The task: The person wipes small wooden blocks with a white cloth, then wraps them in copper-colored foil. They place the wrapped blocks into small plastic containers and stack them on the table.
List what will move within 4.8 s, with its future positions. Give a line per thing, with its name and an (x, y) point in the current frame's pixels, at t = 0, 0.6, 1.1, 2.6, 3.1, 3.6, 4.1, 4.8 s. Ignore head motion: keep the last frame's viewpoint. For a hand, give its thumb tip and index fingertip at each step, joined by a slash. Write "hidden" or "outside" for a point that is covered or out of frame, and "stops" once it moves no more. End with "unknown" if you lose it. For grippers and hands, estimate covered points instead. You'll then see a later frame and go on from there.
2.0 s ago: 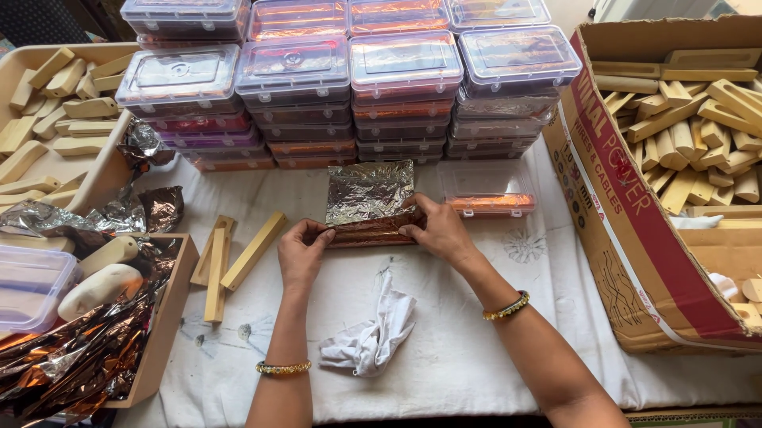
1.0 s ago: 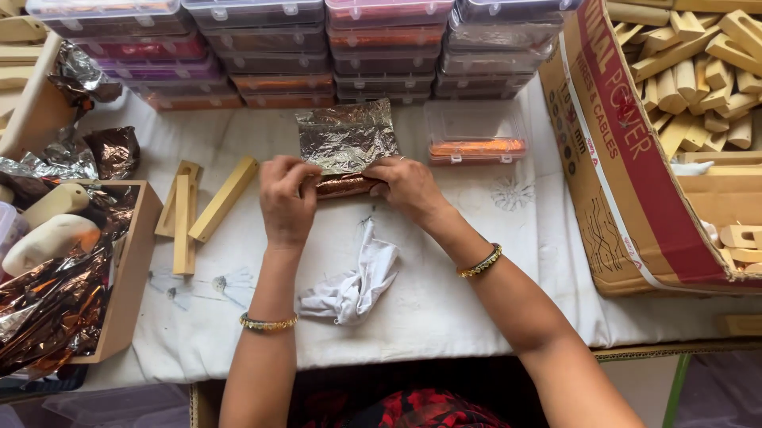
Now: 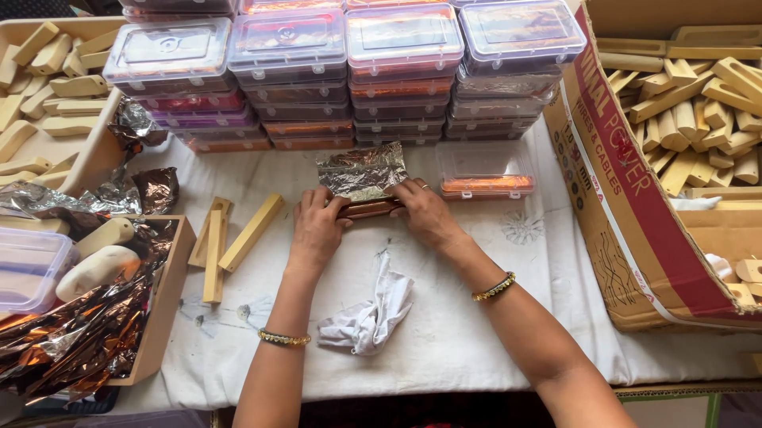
copper foil wrapped around a wooden block: (367, 196) (369, 200) (364, 204) (376, 204) (378, 207) (377, 211) (369, 213) (341, 183)
left hand: (352, 222)/(347, 199) (348, 229)/(343, 205) (346, 231)/(333, 211) (353, 199)/(352, 197) (360, 223)/(358, 211) (356, 222)/(357, 211) (357, 221)/(358, 211) (328, 205)/(323, 188)
right hand: (392, 212)/(389, 192) (399, 215)/(392, 194) (396, 217)/(397, 196) (400, 211)/(394, 196) (393, 211)/(402, 163) (403, 208)/(403, 203) (392, 214)/(379, 205) (495, 211)/(503, 138)

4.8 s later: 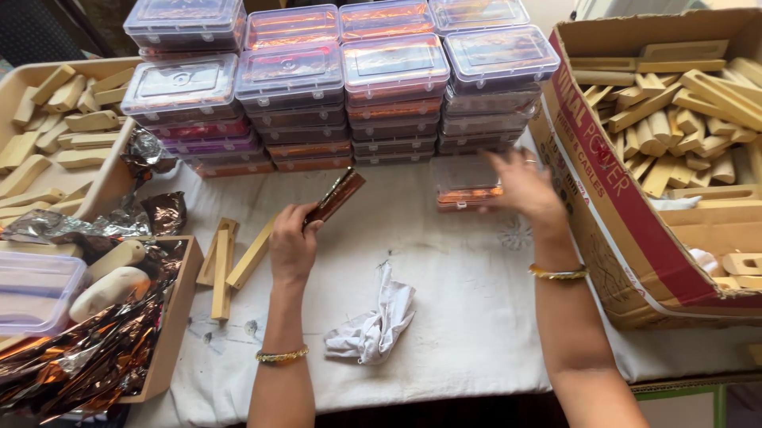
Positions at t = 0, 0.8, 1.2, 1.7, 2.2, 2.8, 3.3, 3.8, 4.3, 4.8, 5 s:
copper foil wrapped around a wooden block: (332, 199) (273, 182) (443, 189) (477, 176) (456, 191) stops
small clear plastic container with hinged lid: (474, 184) (395, 219) (403, 218) (400, 221) (403, 220) (402, 222) (394, 227) (446, 200) (474, 188) stops
left hand: (321, 220)/(315, 204) (282, 206)/(273, 190) (373, 224)/(379, 203) (388, 213)/(392, 199) (388, 216)/(389, 207) (374, 227)/(386, 216) (311, 226)/(312, 218) (323, 235)/(321, 224) (310, 229)/(313, 223) (297, 229)/(295, 219) (268, 251)/(253, 232)
right hand: (481, 217)/(483, 149) (429, 209)/(418, 191) (435, 172)/(430, 166) (431, 182)/(425, 170) (424, 182)/(419, 173) (424, 187)/(418, 174) (387, 275)/(359, 217) (437, 219)/(416, 187) (454, 219)/(420, 174) (395, 277)/(383, 281) (396, 259)/(373, 262)

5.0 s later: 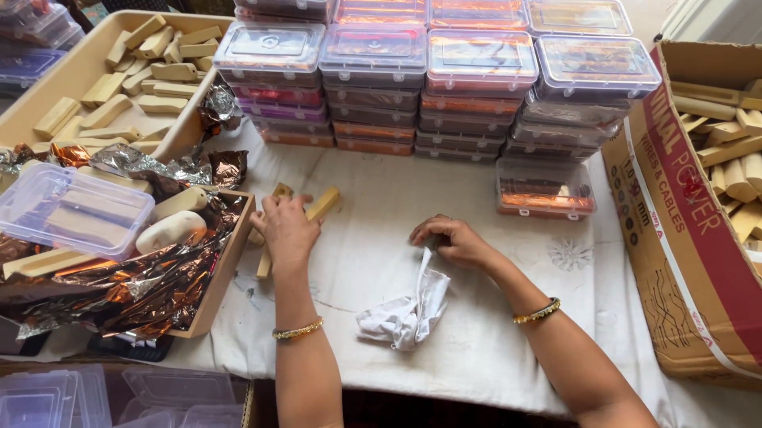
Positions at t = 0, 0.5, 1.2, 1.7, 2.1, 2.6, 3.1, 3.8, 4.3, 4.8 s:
white cloth: (408, 308) (411, 305) (406, 304) (401, 308) (402, 307) (401, 311) (405, 312) (463, 196) (448, 225) (413, 228)
slotted wooden block: (314, 212) (355, 239) (355, 239) (402, 225) (389, 223) (387, 223) (398, 228) stops
slotted wooden block: (268, 244) (289, 227) (366, 210) (413, 225) stops
left hand: (320, 216)/(310, 195) (308, 226)/(292, 197) (375, 223)/(359, 185) (409, 208)/(406, 194) (383, 206)/(376, 185) (384, 229)/(379, 198) (380, 222)/(380, 192) (368, 203)/(387, 196) (408, 224)/(422, 220) (428, 307)/(413, 257)
right hand: (440, 250)/(418, 247) (435, 246)/(419, 245) (426, 246)/(414, 240) (409, 230)/(435, 179) (426, 220)/(431, 186) (409, 255)/(405, 245) (408, 266)/(404, 246) (461, 189)/(460, 175) (444, 238)/(434, 218) (414, 240)/(400, 209)

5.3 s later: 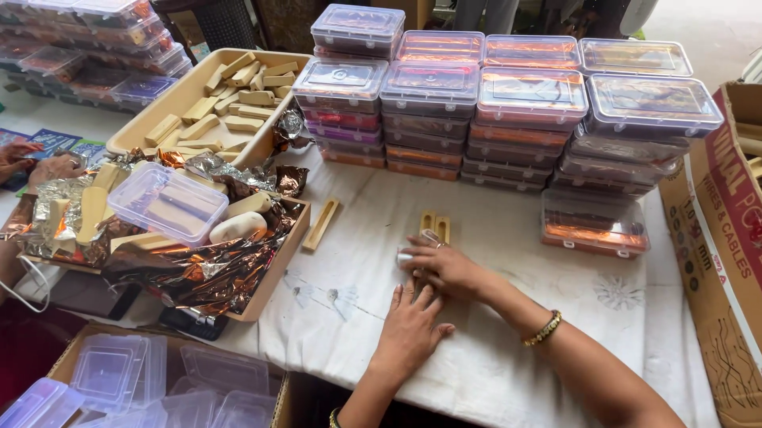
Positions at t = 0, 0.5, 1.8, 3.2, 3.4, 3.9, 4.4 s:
white cloth: (419, 248) (422, 252) (434, 232) (504, 197) (487, 204) (457, 226) (523, 201)
slotted wooden block: (442, 238) (442, 238) (442, 238) (480, 212) (470, 226) (415, 205) (484, 222)
left hand: (454, 328)/(442, 289) (453, 326)/(446, 291) (453, 322)/(453, 288) (479, 232)/(468, 199) (472, 226)/(463, 207) (401, 197)/(380, 182) (479, 234)/(476, 225)
right hand: (426, 270)/(403, 254) (426, 265)/(413, 255) (435, 255)/(421, 240) (501, 201)/(504, 183) (481, 212)/(485, 189) (443, 240)/(442, 217) (511, 205)/(516, 191)

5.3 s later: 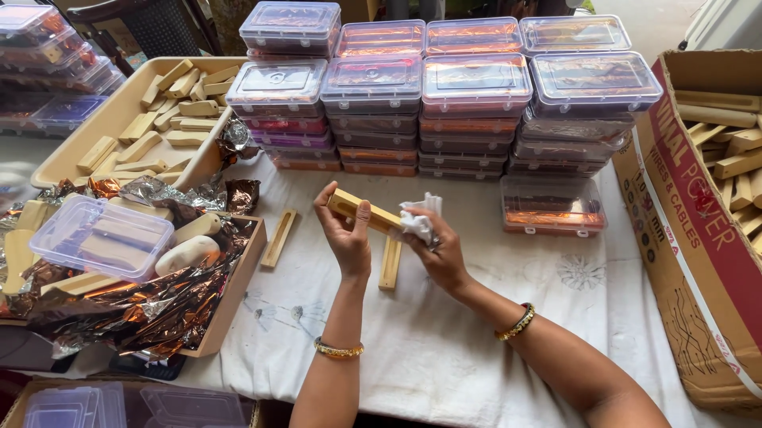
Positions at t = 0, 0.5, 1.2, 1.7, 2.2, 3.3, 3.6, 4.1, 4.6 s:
white cloth: (420, 219) (409, 241) (423, 234) (448, 214) (434, 204) (385, 226) (360, 255) (392, 243) (397, 266)
slotted wooden block: (368, 214) (359, 224) (412, 244) (420, 249) (431, 265) (375, 243) (339, 238) (369, 225) (370, 233)
left hand: (365, 202)/(338, 186) (339, 211)/(319, 197) (396, 219)/(416, 194) (416, 220)/(422, 196) (421, 233)/(439, 231) (364, 216)/(360, 203) (299, 217)/(307, 211) (353, 217)/(344, 207) (352, 212)/(358, 189)
right hand: (405, 236)/(405, 212) (404, 256)/(395, 239) (411, 243)/(402, 216) (450, 207)/(444, 194) (428, 217)/(420, 194) (390, 254)/(384, 232) (374, 272)/(372, 247) (396, 251)/(400, 241) (395, 273)/(409, 270)

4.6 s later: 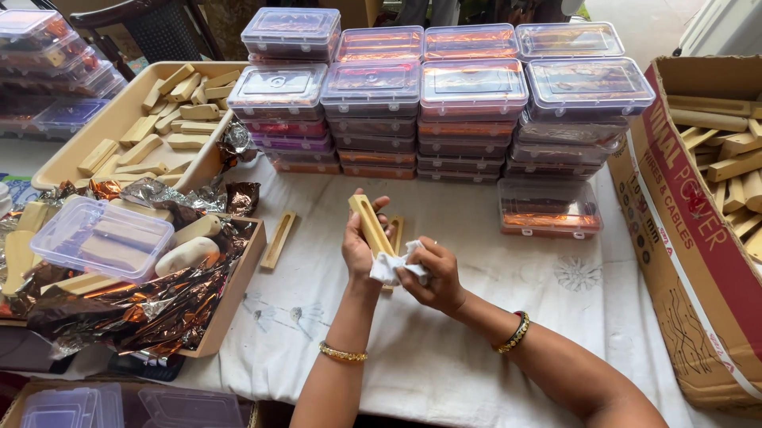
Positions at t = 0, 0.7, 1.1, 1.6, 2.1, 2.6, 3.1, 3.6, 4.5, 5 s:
white cloth: (399, 265) (447, 231) (407, 241) (440, 221) (396, 261) (413, 234) (419, 225) (419, 215) (452, 211) (423, 233)
slotted wooden block: (394, 244) (394, 244) (394, 244) (394, 244) (394, 244) (394, 244) (401, 232) (420, 225) (377, 232) (375, 237)
slotted wooden block: (373, 232) (425, 252) (381, 228) (420, 248) (360, 230) (359, 238) (359, 247) stops
left hand: (354, 212)/(360, 188) (427, 231)/(426, 200) (370, 213)/(369, 188) (421, 225)/(424, 196) (339, 206)/(335, 185) (380, 226)/(383, 216) (411, 230)/(378, 197) (409, 223)/(408, 206) (404, 225)/(390, 203) (392, 215)/(395, 215)
right hand: (397, 271)/(411, 268) (437, 221)/(444, 213) (393, 265)/(392, 234) (432, 226)/(433, 212) (416, 249)/(403, 246) (400, 256)/(407, 239) (421, 241)/(411, 218) (408, 240)/(408, 206) (451, 203)/(450, 195) (412, 237)/(409, 227)

